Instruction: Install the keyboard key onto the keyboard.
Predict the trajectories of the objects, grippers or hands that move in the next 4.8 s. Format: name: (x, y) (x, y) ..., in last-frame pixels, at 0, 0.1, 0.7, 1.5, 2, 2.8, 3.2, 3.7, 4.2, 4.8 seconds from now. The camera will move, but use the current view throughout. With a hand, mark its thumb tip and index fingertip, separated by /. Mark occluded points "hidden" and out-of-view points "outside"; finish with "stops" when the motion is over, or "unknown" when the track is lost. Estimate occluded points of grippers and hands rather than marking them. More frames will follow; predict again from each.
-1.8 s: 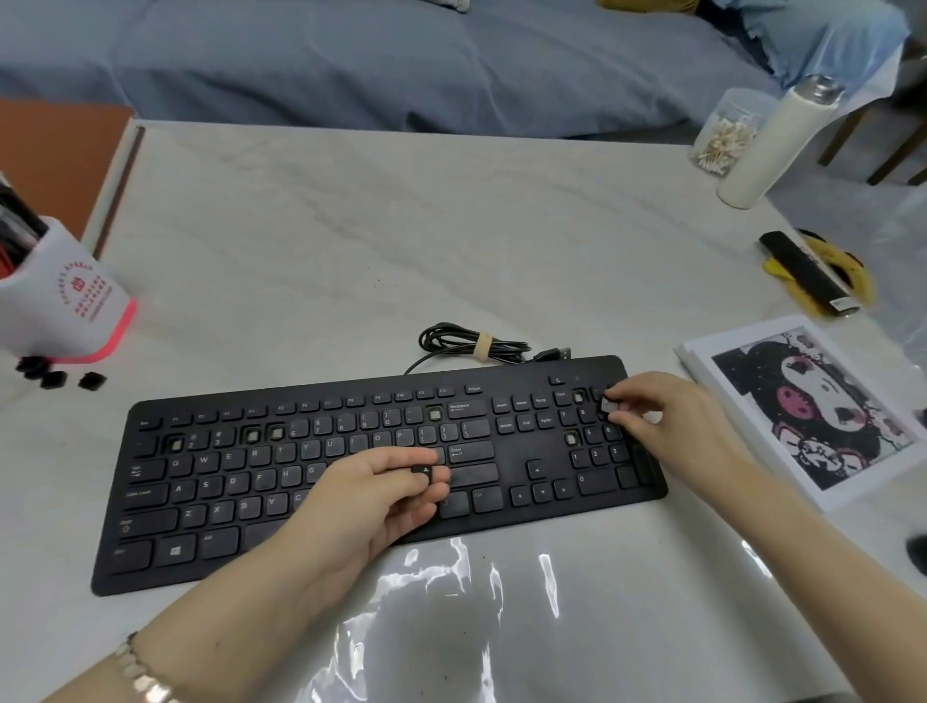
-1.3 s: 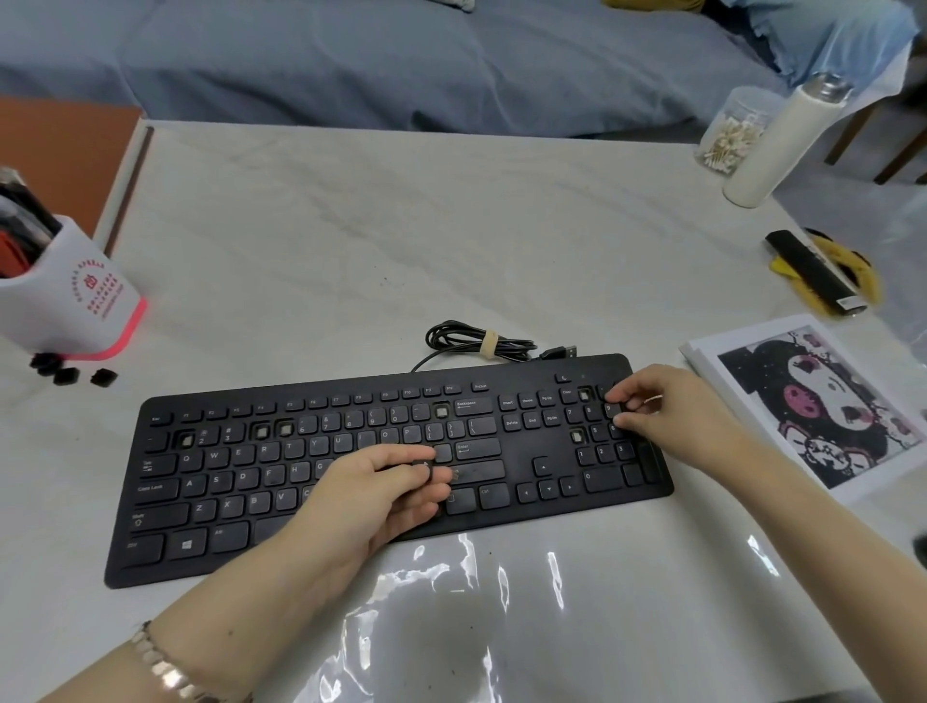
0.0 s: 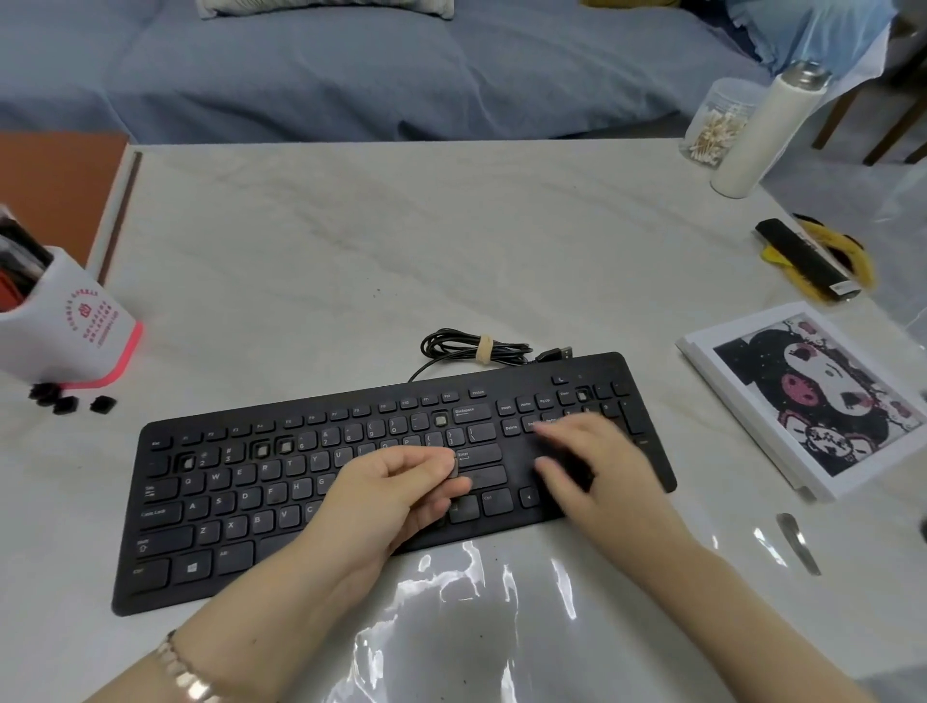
black keycap: hidden hidden (461, 470) (474, 480) (586, 430) (576, 435) stops
black keycap: hidden hidden (398, 478) hidden hidden (390, 502) (400, 491) (393, 489) stops
left hand: (451, 457)/(456, 458) (453, 458)/(458, 455) (451, 470)/(457, 457) (377, 491)/(380, 490) (405, 503)/(416, 488) (409, 512)/(405, 486) (421, 500)/(418, 475) (409, 498)/(410, 475) (416, 500)/(416, 477) (417, 496)/(412, 475)
right hand: (540, 460)/(528, 428) (474, 495)/(462, 447) (452, 496)/(444, 458) (461, 502)/(460, 474) (568, 450)/(570, 422) (568, 441)/(562, 416) (582, 450)/(576, 423) (582, 451)/(581, 437) stops

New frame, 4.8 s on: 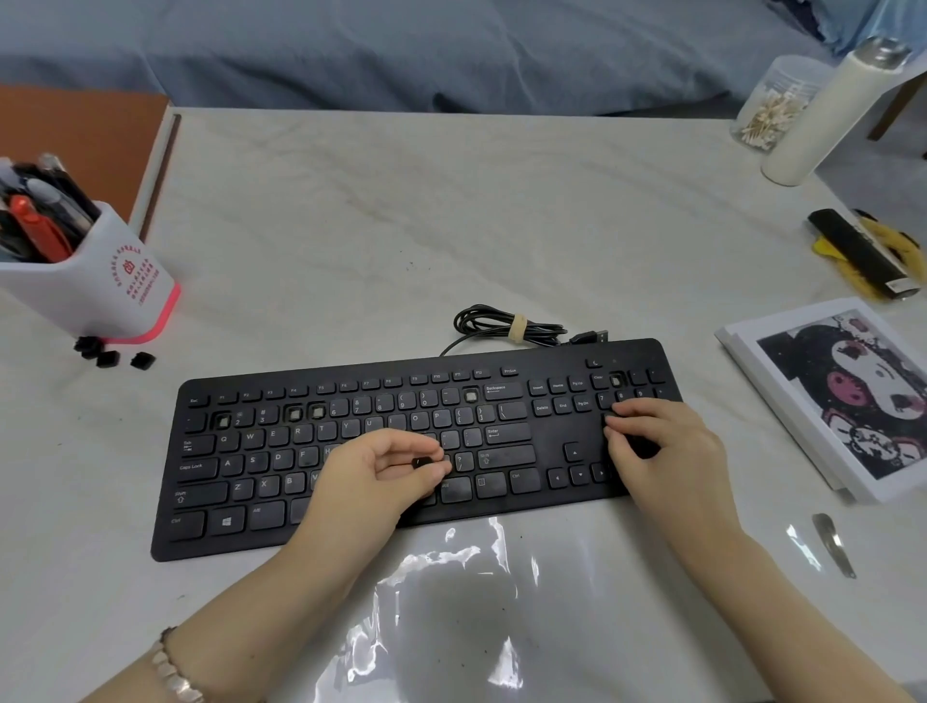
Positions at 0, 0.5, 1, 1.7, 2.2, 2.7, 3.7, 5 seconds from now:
black keycap: (422, 461) (451, 443) (468, 458) (630, 396) (625, 371) (621, 375) hidden hidden
black keycap: (87, 344) (87, 344) (87, 344) (87, 344) (87, 344) (87, 344) (87, 344) (59, 383)
left hand: (447, 468)/(442, 447) (458, 465)/(449, 419) (474, 477)/(468, 449) (490, 428)/(468, 382) (487, 429)/(466, 379) (487, 428)/(469, 378) (487, 428)/(466, 378) (99, 389)/(104, 383)
right hand: (614, 430)/(606, 420) (612, 446)/(604, 424) (477, 464)/(476, 441) (611, 406)/(623, 379) (611, 387)/(613, 363) (608, 385)/(607, 365) (615, 396)/(613, 376) (139, 376)/(134, 368)

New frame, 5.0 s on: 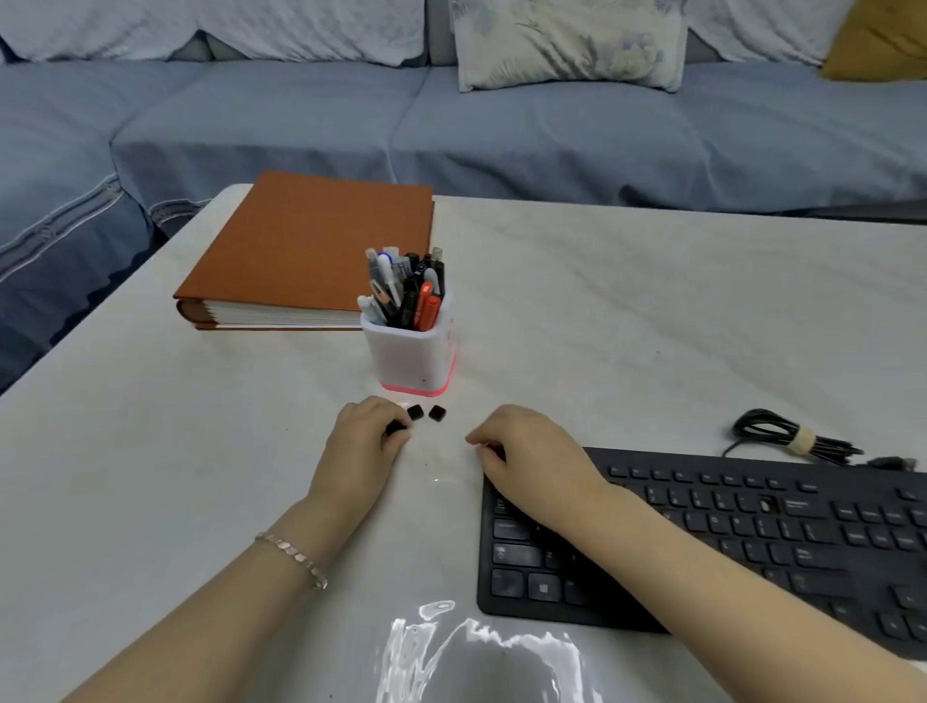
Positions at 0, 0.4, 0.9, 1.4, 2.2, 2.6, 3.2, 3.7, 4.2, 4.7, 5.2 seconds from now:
black keycap: (394, 426) (387, 436) (460, 471) (584, 506) (611, 538) (586, 481) (603, 491) (603, 493) (601, 491) hidden hidden
black keycap: (437, 413) (438, 420) (523, 458) (640, 512) (725, 556) (714, 537) (712, 551) (717, 559) stops
left hand: (404, 433)/(409, 429) (379, 431)/(391, 434) (469, 482)/(465, 449) (574, 526)/(589, 485) (592, 545)/(608, 523) (574, 485)/(582, 464) (591, 494)/(592, 488) (587, 497)/(592, 489) (586, 494)/(595, 486) (587, 494)/(583, 480) (599, 512)/(577, 483)
right hand: (477, 435)/(459, 424) (449, 419)/(434, 414) (527, 462)/(511, 444) (688, 554)/(616, 490) (707, 564)/(705, 547) (692, 544)/(699, 528) (692, 560)/(688, 539) (694, 570)/(700, 552) (692, 569)/(698, 551) (692, 569)/(698, 551) (694, 572)/(693, 543)

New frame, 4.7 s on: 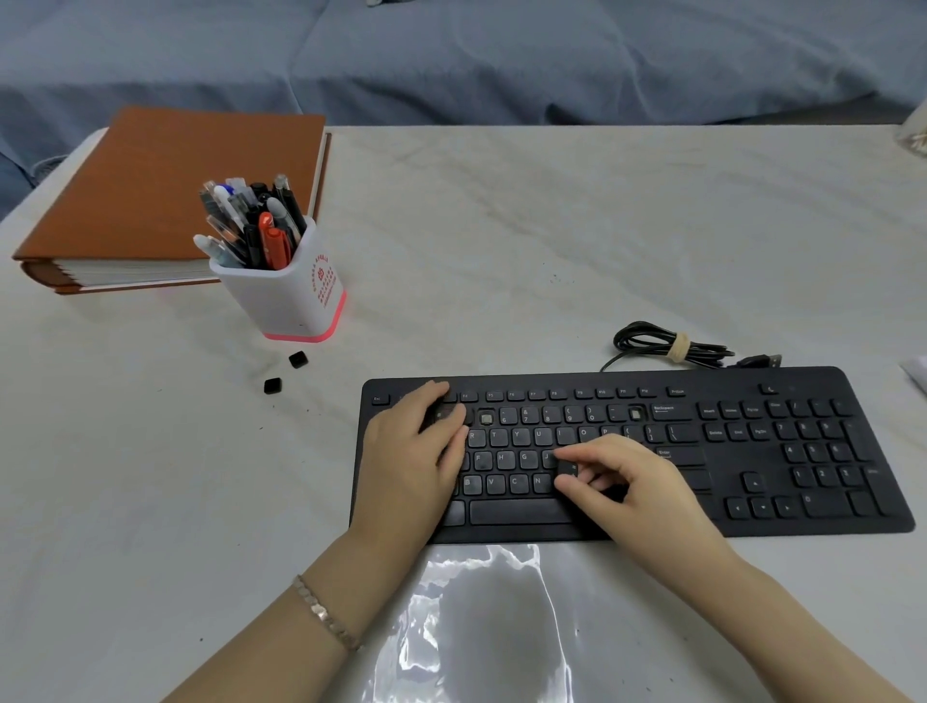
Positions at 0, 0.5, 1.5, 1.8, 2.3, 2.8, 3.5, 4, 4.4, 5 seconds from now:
black keycap: (566, 467) (569, 468) (565, 457) (656, 419) (639, 409) stops
black keycap: (272, 386) (272, 386) (272, 386) (272, 386) (272, 386) (272, 386) (272, 386) (269, 385) (227, 398) (242, 421)
black keycap: (298, 359) (298, 359) (298, 359) (298, 359) (298, 359) (298, 359) (298, 359) (298, 359) (316, 370) (349, 390)
left hand: (459, 422)/(461, 409) (470, 438)/(456, 413) (468, 445)/(470, 418) (481, 455)/(474, 419) (485, 461)/(478, 421) (486, 462)/(478, 421) (479, 458)/(481, 420) (278, 384)/(278, 375) (217, 387)/(233, 386) (242, 431)/(249, 398)
right hand: (553, 480)/(548, 462) (555, 482)/(549, 455) (553, 472)/(550, 453) (646, 433)/(640, 409) (632, 414)/(623, 395) (631, 413)/(623, 396) (609, 426)/(606, 423) (386, 395)/(375, 390) (295, 373)/(263, 351) (359, 386)/(320, 380)

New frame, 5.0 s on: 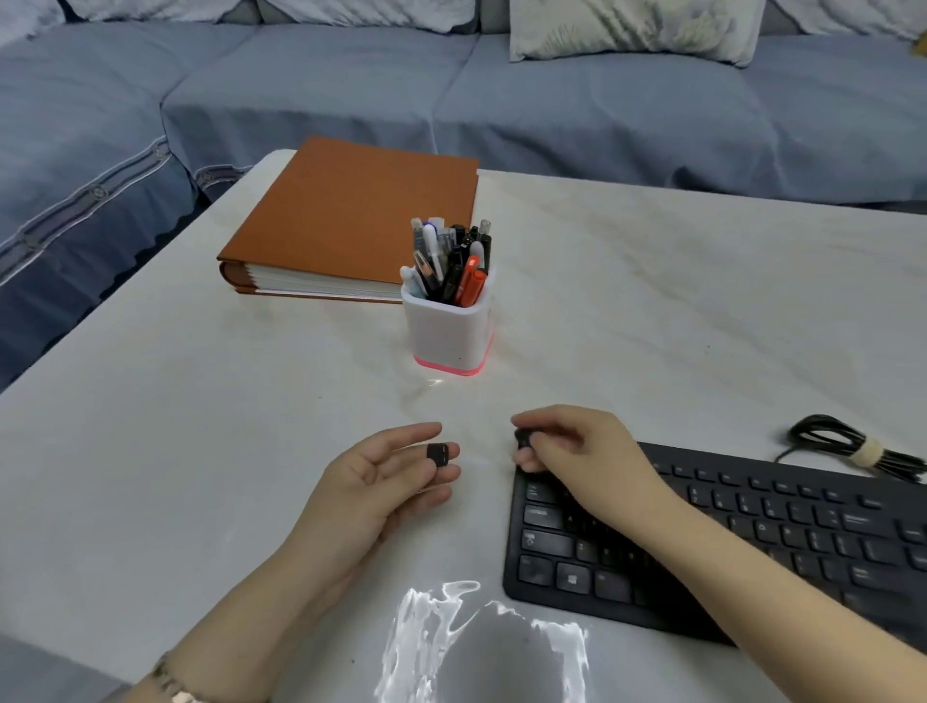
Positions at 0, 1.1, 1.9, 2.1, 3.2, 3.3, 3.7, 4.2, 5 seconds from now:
black keycap: (437, 454) (550, 490) (566, 469) stops
black keycap: (524, 438) (685, 534) (685, 530) (686, 529) (686, 536) (688, 539) (695, 536) (701, 529) (738, 553)
left hand: (431, 462)/(442, 431) (533, 491)/(547, 475) (557, 457)/(568, 467) (556, 461)/(562, 464) (553, 484)/(557, 461) (555, 483)/(558, 462) (554, 486)/(551, 460) (572, 476)/(553, 485) (586, 509)/(560, 453)
right hand: (534, 435)/(505, 424) (673, 549)/(670, 530) (668, 544)/(668, 519) (668, 542)/(668, 517) (668, 548)/(669, 523) (671, 553)/(671, 527) (677, 551)/(678, 525) (679, 541)/(685, 514) (698, 571)/(713, 534)

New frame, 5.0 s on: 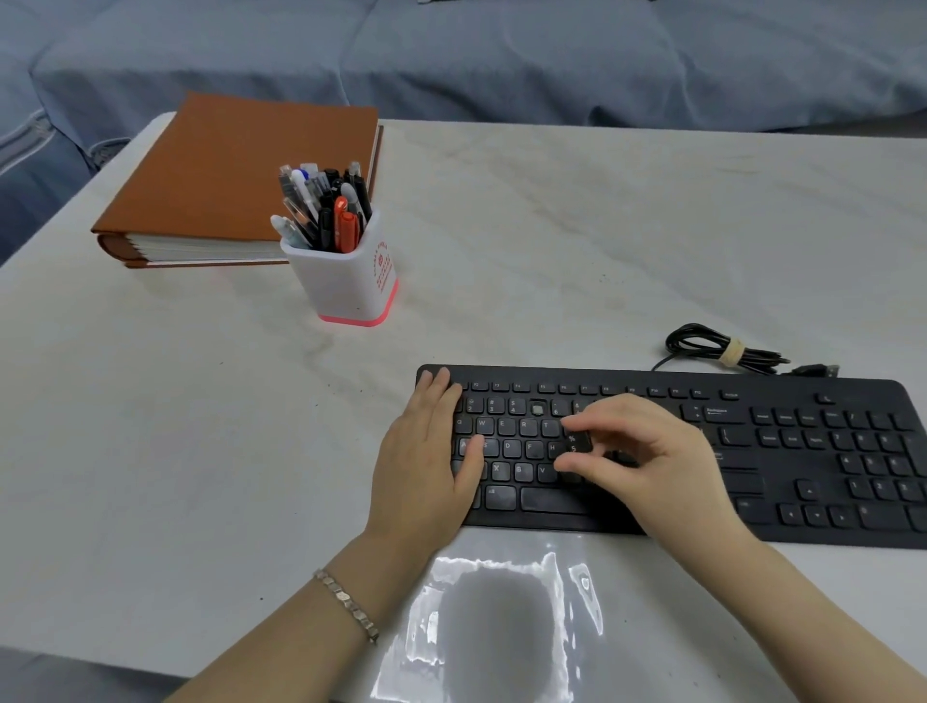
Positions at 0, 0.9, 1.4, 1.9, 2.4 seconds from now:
black keycap: (578, 442) (537, 404) stops
right hand: (548, 463)/(552, 428) (518, 415)/(525, 392) (526, 407)/(532, 393) (534, 394)/(539, 389) (528, 401)/(534, 396)

